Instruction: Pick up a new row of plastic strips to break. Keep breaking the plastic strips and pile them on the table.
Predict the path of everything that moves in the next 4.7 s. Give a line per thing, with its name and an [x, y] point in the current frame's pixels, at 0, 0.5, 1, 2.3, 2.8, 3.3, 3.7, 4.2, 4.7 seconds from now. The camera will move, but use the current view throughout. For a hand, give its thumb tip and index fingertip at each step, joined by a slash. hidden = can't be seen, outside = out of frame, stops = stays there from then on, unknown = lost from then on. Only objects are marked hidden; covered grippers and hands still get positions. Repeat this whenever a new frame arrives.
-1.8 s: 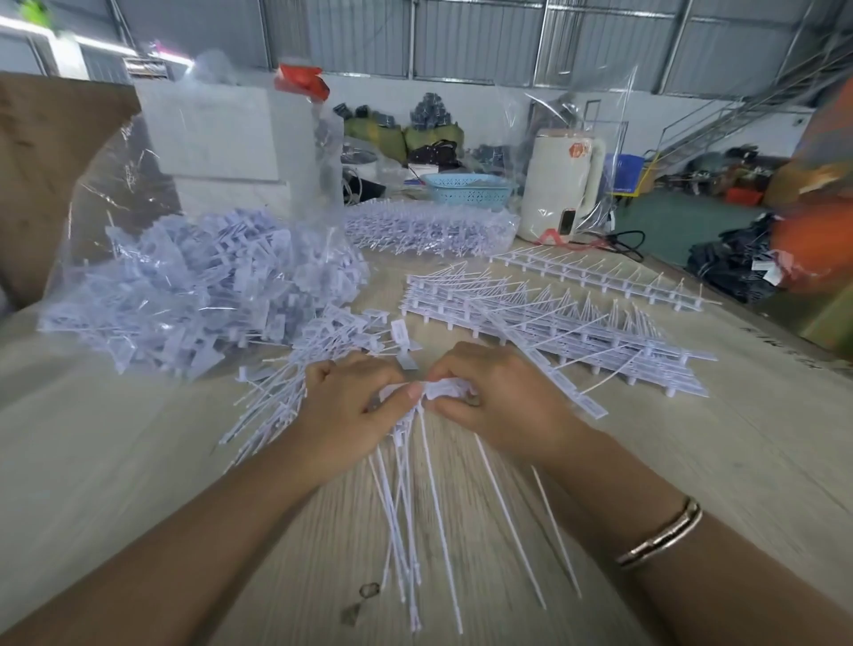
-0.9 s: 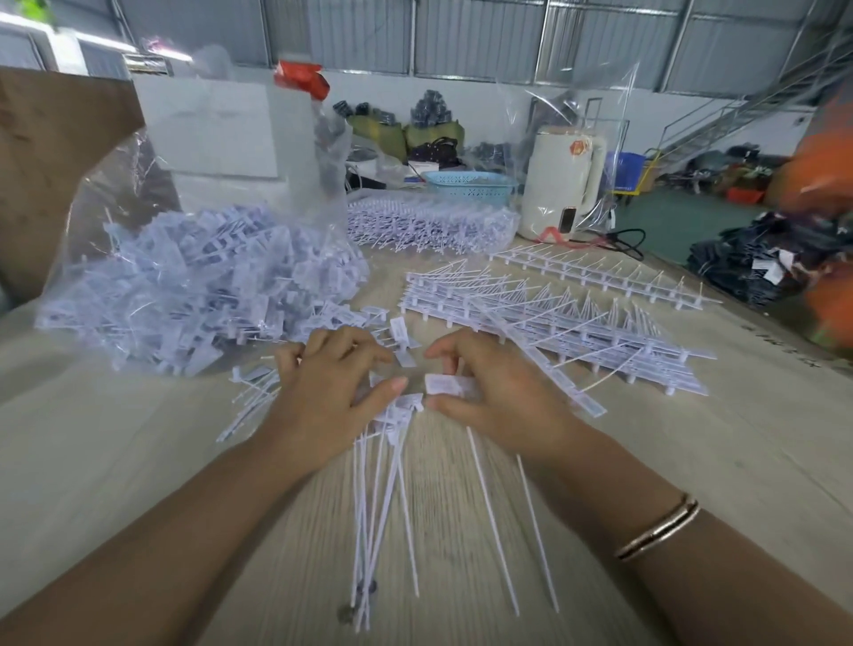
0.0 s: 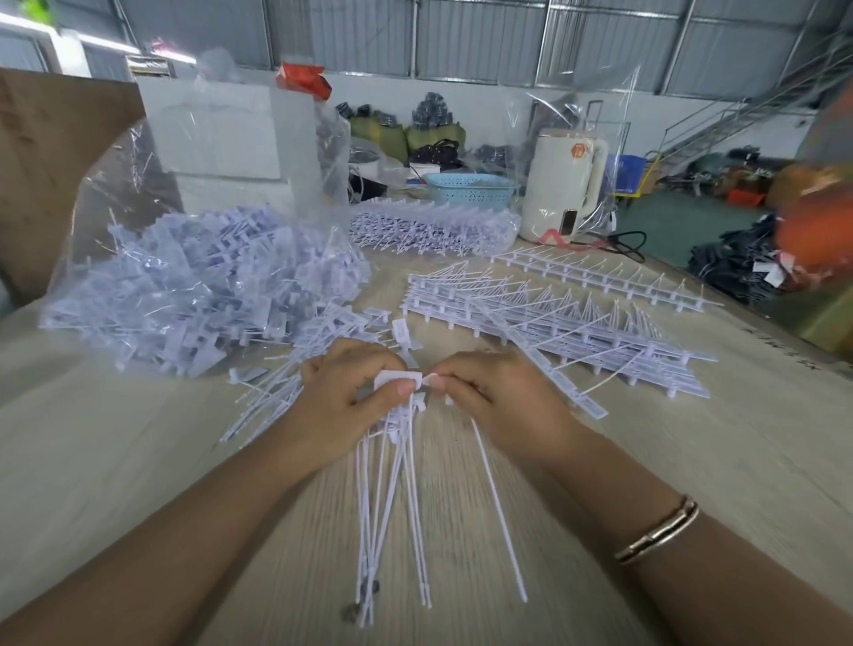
short row of white plastic tag ties: [424, 397] [410, 408] [395, 447] hidden hidden hidden hidden hidden hidden
long row of white plastic tag ties: [540, 360] [540, 360] [540, 360] [540, 360] [531, 331] [453, 359] [385, 339] [376, 322] [365, 304]
bunch of loose white plastic tag ties: [309, 364] [309, 364] [309, 364] [322, 349] [311, 362] stops
left hand: [418, 376]/[418, 385] [408, 374]/[382, 368] [387, 376]/[322, 426] [329, 348]/[297, 314] [451, 402]/[442, 422] [449, 320]/[462, 319] [394, 288]/[410, 289] [368, 263]/[390, 266] [362, 228]/[370, 230]
right hand: [429, 374]/[422, 379] [415, 380]/[418, 363] [437, 409]/[448, 442] [491, 358]/[462, 356] [530, 319]/[514, 314] [453, 359]/[435, 352] [551, 298]/[528, 299] [502, 359]/[497, 350] [489, 343]/[485, 317]

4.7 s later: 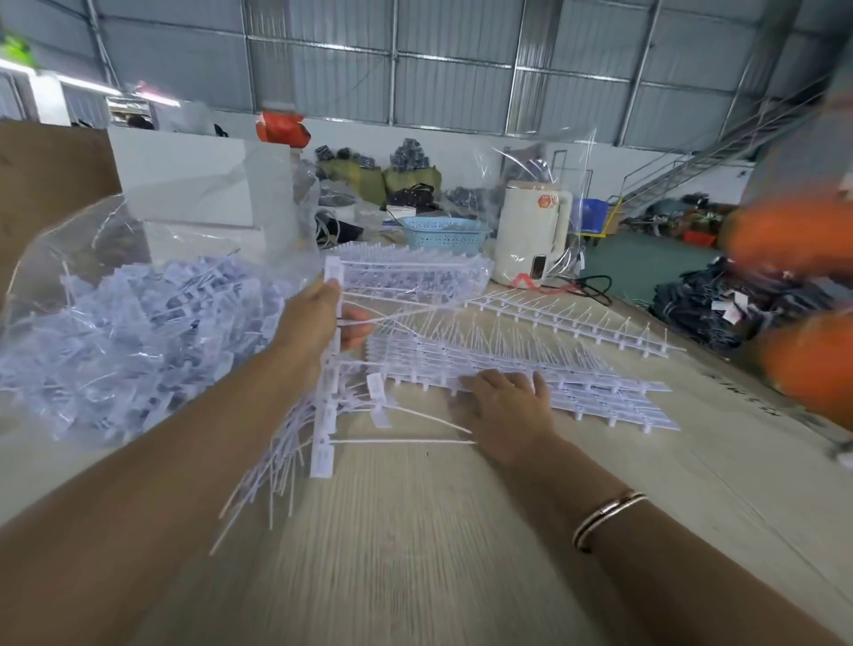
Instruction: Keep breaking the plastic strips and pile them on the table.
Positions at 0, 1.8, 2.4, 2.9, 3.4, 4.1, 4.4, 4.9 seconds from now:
long row of white plastic tag ties: [331, 369] [334, 500] [192, 547] [176, 554] [166, 565] [163, 568] [153, 574] [166, 566]
left hand: [332, 282]/[341, 283] [365, 409]/[374, 417] [426, 468]/[421, 471] [419, 474]/[435, 457] [406, 463]/[413, 429] [415, 473]/[401, 483] [418, 475]/[397, 487] [392, 486]/[419, 466]
right hand: [462, 396]/[458, 369] [479, 417]/[490, 434] [430, 462]/[433, 448] [446, 450]/[440, 433] [425, 467]/[407, 434] [427, 441]/[428, 461] [463, 403]/[473, 443] [466, 442]/[430, 418]

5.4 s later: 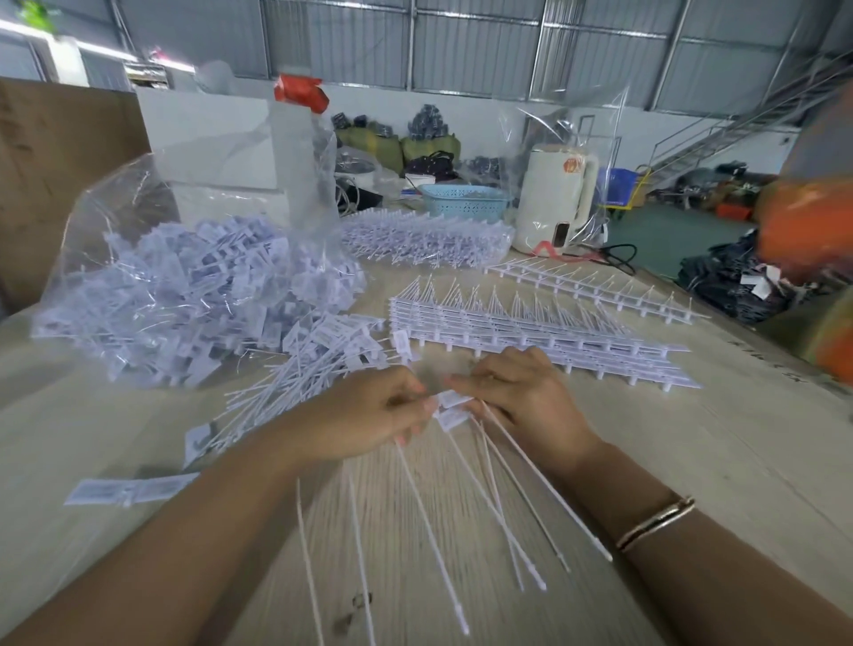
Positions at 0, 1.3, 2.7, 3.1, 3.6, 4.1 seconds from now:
long row of white plastic tag ties: [273, 456] [304, 438] [327, 436] [314, 446] [337, 437] [346, 432]
left hand: [438, 401]/[436, 408] [436, 393]/[462, 344] [428, 396]/[415, 418] [397, 409]/[427, 376] [427, 401]/[408, 424] [440, 404]/[429, 417]
right hand: [457, 394]/[443, 381] [498, 393]/[458, 354] [508, 347]/[504, 378] [491, 388]/[456, 372] [458, 390]/[449, 372] [462, 379]/[462, 407]

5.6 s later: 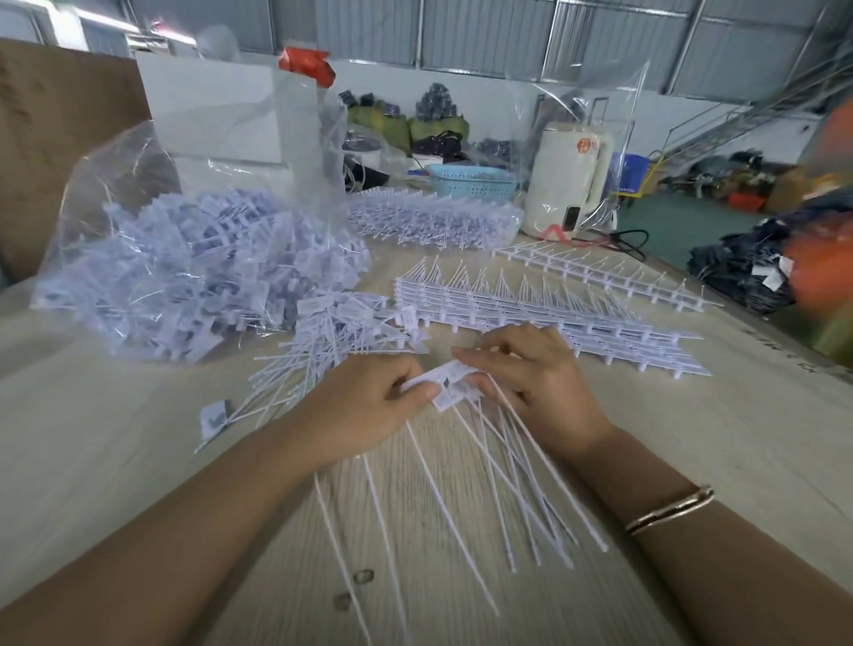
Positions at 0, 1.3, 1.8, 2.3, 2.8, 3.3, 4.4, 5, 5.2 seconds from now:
long row of white plastic tag ties: [386, 413] [392, 419] [395, 417] [408, 405] [391, 419] [403, 410] [417, 397] stops
left hand: [437, 385]/[415, 403] [422, 396]/[421, 411] [434, 387]/[446, 363] [439, 379]/[428, 403] [437, 395]/[425, 409] [421, 382]/[450, 368] [443, 377]/[432, 392] [424, 376]/[422, 396] [420, 373]/[423, 392]
right hand: [465, 370]/[457, 348] [486, 377]/[472, 351] [452, 391]/[429, 360] [466, 369]/[458, 352] [520, 330]/[518, 350] [508, 373]/[466, 347] [464, 370]/[457, 369] [487, 379]/[464, 358] [516, 367]/[471, 331]

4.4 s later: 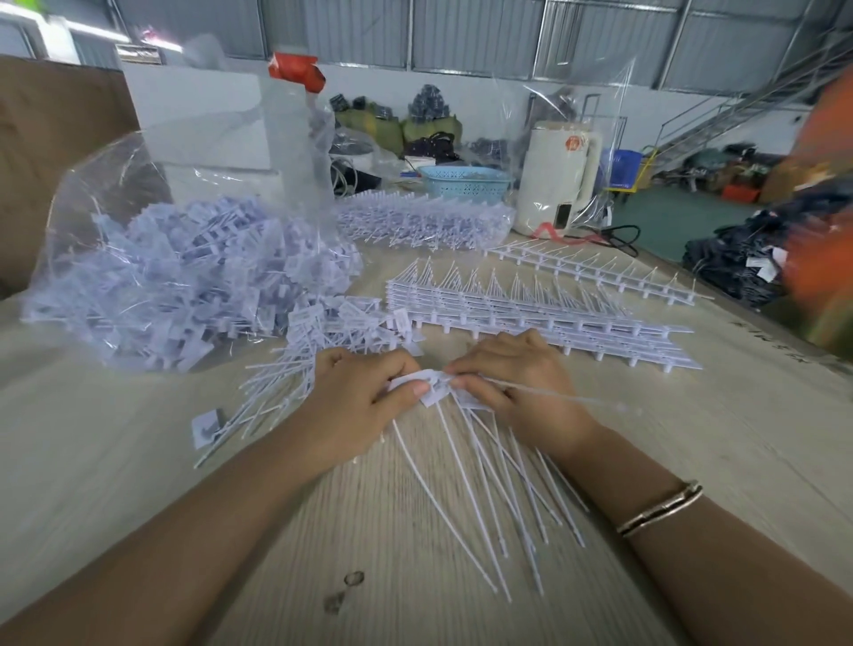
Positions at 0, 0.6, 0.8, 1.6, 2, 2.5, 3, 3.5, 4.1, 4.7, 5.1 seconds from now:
long row of white plastic tag ties: [407, 400] [406, 400] [401, 403] [426, 387] [435, 385] [448, 380] [476, 427] [437, 416] [344, 376] hidden hidden
bunch of loose white plastic tag ties: [317, 346] [317, 346] [317, 346] [317, 346] [317, 346] [317, 346] [317, 346] [317, 346] [330, 348] [328, 372] [296, 349]
left hand: [431, 379]/[420, 394] [413, 379]/[410, 399] [410, 376]/[411, 395] [426, 378]/[437, 388] [439, 375]/[440, 394] [449, 369]/[419, 364] [483, 403]/[407, 451] [462, 387]/[429, 387] [366, 327]/[311, 353] [363, 347]/[321, 334] [408, 367]/[407, 340]
right hand: [452, 372]/[447, 371] [477, 380]/[454, 360] [505, 367]/[459, 333] [448, 377]/[440, 360] [463, 355]/[450, 372] [478, 367]/[445, 337] [522, 410]/[527, 430] [493, 396]/[446, 402] [460, 379]/[479, 410] [362, 330]/[370, 349] [451, 301]/[456, 327]

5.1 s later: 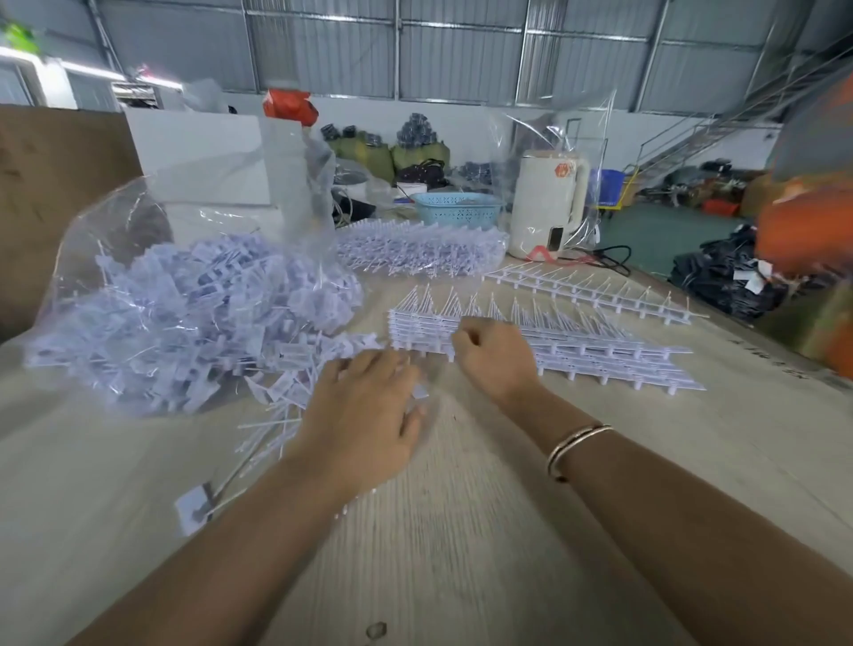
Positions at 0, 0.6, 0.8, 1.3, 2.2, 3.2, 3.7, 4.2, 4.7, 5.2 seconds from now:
long row of white plastic tag ties: [533, 333] [532, 324] [491, 271] [485, 469] [532, 426] [494, 405] [506, 441] [510, 447] [509, 453] [516, 444]
left hand: [418, 401]/[416, 372] [437, 391]/[434, 371] [460, 402]/[465, 401] [421, 367]/[444, 316] [440, 348]/[457, 325] [443, 428]/[445, 420] [462, 421]/[456, 391] [445, 434]/[438, 441] [447, 426]/[439, 429] [433, 397]/[430, 414]
right hand: [456, 332]/[462, 357] [490, 293]/[479, 286] [502, 262]/[477, 250] [493, 391]/[458, 416] [508, 372]/[518, 326] [544, 386]/[514, 340] [461, 406]/[437, 384] [460, 441]/[454, 423] [460, 420]/[456, 419] [445, 441]/[448, 396]

